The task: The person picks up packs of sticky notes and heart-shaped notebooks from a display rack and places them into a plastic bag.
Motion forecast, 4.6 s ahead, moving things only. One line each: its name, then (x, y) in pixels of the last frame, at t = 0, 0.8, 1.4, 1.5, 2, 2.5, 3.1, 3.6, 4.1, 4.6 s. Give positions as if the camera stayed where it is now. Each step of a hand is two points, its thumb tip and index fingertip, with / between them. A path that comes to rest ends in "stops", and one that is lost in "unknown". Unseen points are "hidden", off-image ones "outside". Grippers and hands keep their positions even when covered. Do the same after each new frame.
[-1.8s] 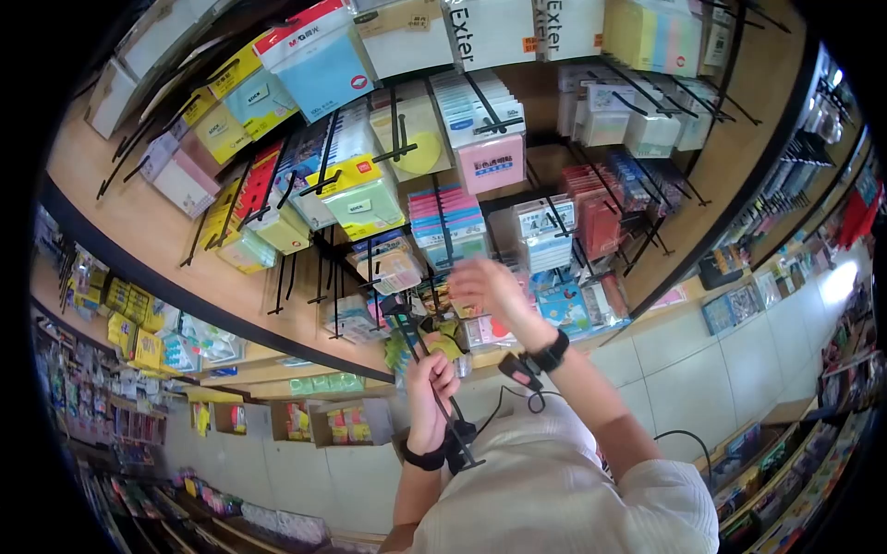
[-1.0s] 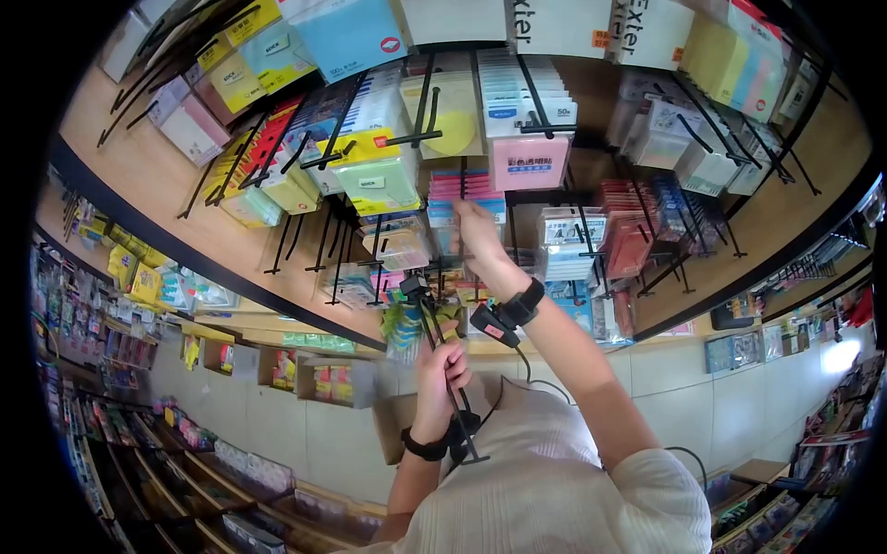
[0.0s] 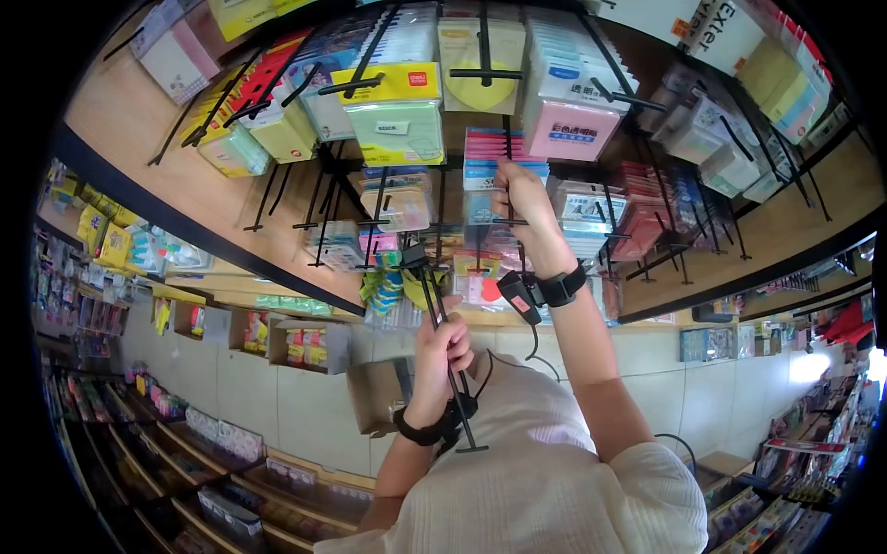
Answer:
black metal display hook: (443, 349) (474, 338) (427, 347) (417, 348) (397, 333) (317, 314) (315, 302) (325, 295) (324, 299) (325, 309)
hook of beige sticky note packs: (402, 201) (402, 201) (402, 201) (402, 201) (402, 201) (391, 206) (402, 199) (400, 200) (405, 202) (423, 203)
left hand: (457, 320)/(457, 296) (493, 309)/(494, 289) (434, 312)/(433, 294) (419, 315)/(416, 296) (412, 311)/(405, 284) (334, 301)/(336, 276) (334, 291)/(341, 265) (344, 283)/(357, 259) (340, 284)/(350, 260) (343, 293)/(353, 269)
right hand: (500, 154)/(500, 171) (518, 159)/(516, 171) (511, 225)/(528, 199) (503, 235)/(523, 209) (417, 169)/(413, 166) (381, 146)/(395, 138) (399, 142)/(397, 148) (397, 131)/(401, 121) (395, 147)/(399, 132) (416, 149)/(425, 138)

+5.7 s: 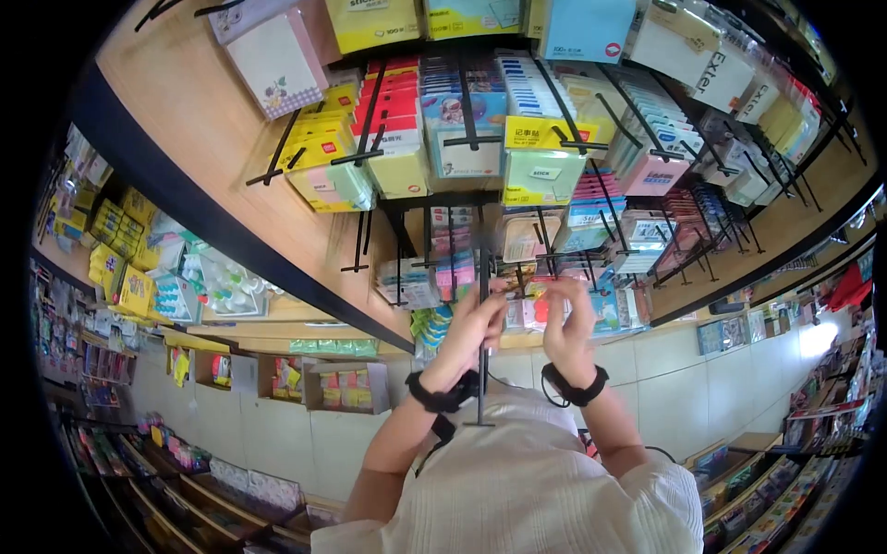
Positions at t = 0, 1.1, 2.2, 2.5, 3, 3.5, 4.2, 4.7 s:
black metal display hook: (482, 332) (488, 328) (493, 270) (485, 238) (482, 216) (473, 207) (482, 212) (483, 239)
left hand: (500, 295)/(504, 283) (505, 296)/(504, 282) (496, 228)/(493, 224) (495, 208)/(493, 207) (489, 180)/(488, 176) (484, 174)/(477, 163) (465, 195)/(480, 193) (437, 282)/(446, 274)
right hand: (553, 291)/(551, 283) (503, 180)/(505, 162) (543, 299)/(539, 284) (488, 323)/(481, 297) (486, 268)/(476, 254) (492, 255)/(479, 234) (489, 258)/(481, 224) (504, 295)/(502, 279)

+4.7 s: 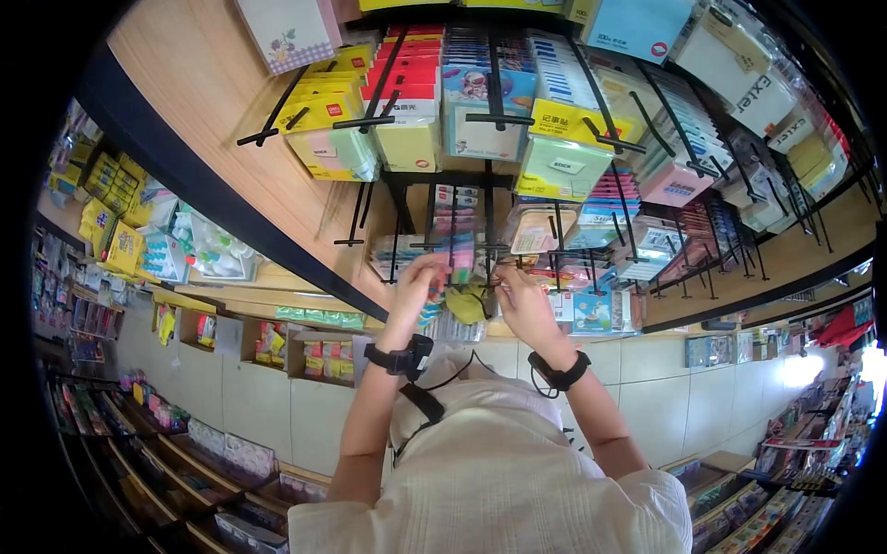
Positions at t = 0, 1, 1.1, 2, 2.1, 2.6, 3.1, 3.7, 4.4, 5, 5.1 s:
green pack of blue sticky notes: (431, 312) (431, 312) (431, 312) (429, 300) (427, 301) (424, 297) (425, 299) (425, 379) (428, 352) (424, 318) (425, 312)
green pack of blue sticky notes: hidden hidden hidden hidden hidden hidden hidden (417, 354) (472, 336) (488, 268) (487, 264)
left hand: (435, 263)/(444, 256) (381, 352)/(385, 347) (393, 364)/(398, 360) (415, 317)/(405, 323) (419, 313)/(409, 322) (425, 303)/(408, 322) (427, 309)/(412, 322) (432, 387)/(407, 389) (464, 376)/(421, 353) (428, 338)/(407, 315) (424, 329)/(405, 305)
right hand: (503, 285)/(503, 268) (462, 344)/(460, 340) (457, 332)/(456, 332) (428, 290)/(426, 277) (428, 295)/(424, 284) (412, 288)/(424, 285) (419, 292)/(426, 281) (435, 384)/(419, 346) (485, 368)/(492, 313) (493, 274)/(506, 267) (494, 267)/(508, 264)

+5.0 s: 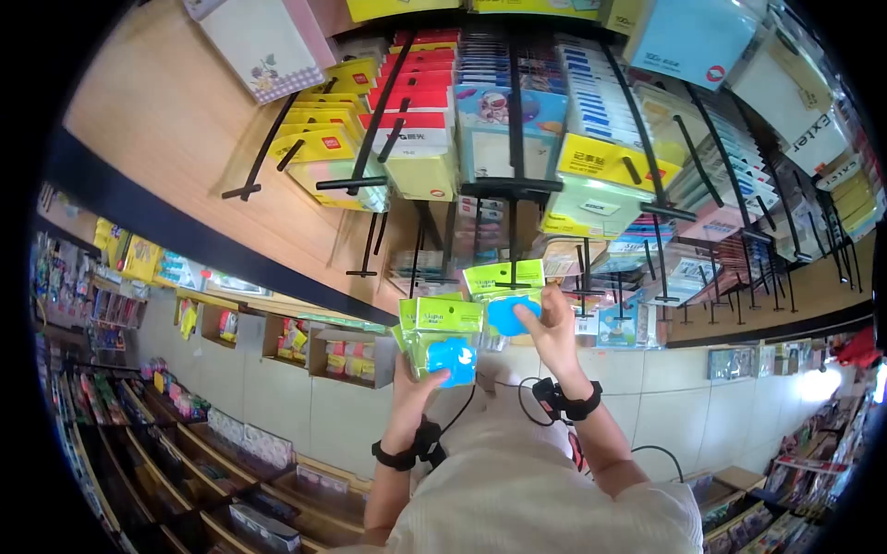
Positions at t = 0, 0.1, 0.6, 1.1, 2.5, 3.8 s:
green pack of blue sticky notes: (442, 342) (438, 332) (434, 326) (454, 330) (431, 319) (443, 321)
green pack of blue sticky notes: (509, 298) (508, 295) (517, 285) (507, 251) (507, 251) hidden
green pack of blue sticky notes: hidden hidden hidden hidden (511, 291) (506, 224)
left hand: (444, 368)/(424, 340) (440, 361)/(422, 332) (436, 360)/(420, 324) (451, 358)/(437, 324) (435, 338)/(413, 321) (450, 340)/(436, 319)
right hand: (514, 305)/(528, 298) (515, 298)/(530, 296) (524, 292)/(536, 286) (529, 294)/(558, 270) (517, 306)/(538, 285) (482, 295)/(483, 279)

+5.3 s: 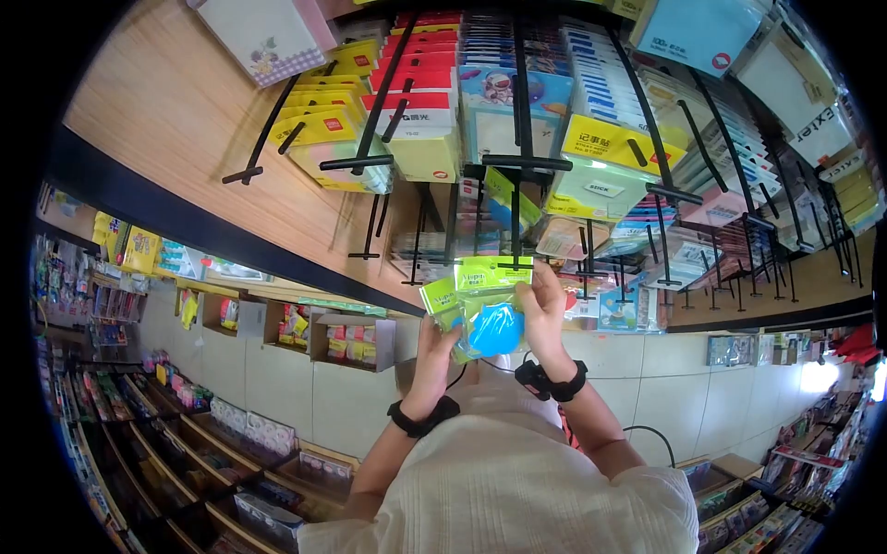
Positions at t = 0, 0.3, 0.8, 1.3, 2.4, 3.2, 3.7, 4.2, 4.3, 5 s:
green pack of blue sticky notes: (493, 307) (492, 310) (494, 310) (508, 287) (515, 279) (523, 239) (519, 240) (517, 227) stops
left hand: (458, 324)/(449, 301) (457, 323)/(450, 300) (459, 322)/(451, 297) (446, 316)/(436, 296) (444, 317)/(433, 298) (431, 317)/(418, 304) (434, 320)/(423, 305) (436, 320)/(423, 302) (434, 322)/(422, 305) (459, 318)/(441, 288)
right hand: (519, 283)/(521, 258) (515, 286)/(517, 258) (517, 276)/(519, 266) (533, 260)/(536, 250) (533, 251)/(538, 234) (517, 243)/(550, 212) (508, 260)/(549, 231) (512, 286)/(506, 264) (504, 280)/(498, 253) (494, 276)/(498, 259)

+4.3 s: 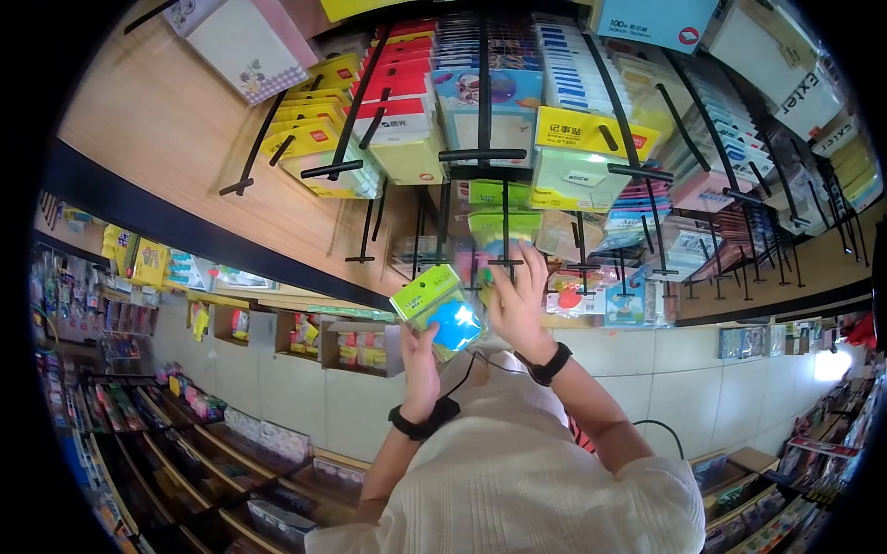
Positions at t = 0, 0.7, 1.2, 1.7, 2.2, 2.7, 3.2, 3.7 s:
green pack of blue sticky notes: (441, 313) (452, 303) (447, 303) (449, 307) (472, 302) (495, 274) (498, 267) (499, 231)
green pack of blue sticky notes: hidden hidden (496, 288) (501, 269) (501, 222) (501, 222) hidden hidden
left hand: (432, 322)/(421, 306) (456, 317)/(438, 288) (459, 306)/(445, 288) (442, 311)/(434, 294) (465, 309)/(456, 285) (493, 280)/(490, 259) (482, 284)/(471, 259) (490, 300)/(482, 277)
right hand: (499, 278)/(490, 251) (489, 274)/(493, 258) (517, 260)/(527, 231) (522, 245)/(519, 230) (517, 275)/(520, 260) (524, 252)/(528, 228) (529, 245)/(530, 227) (523, 266)/(521, 236)

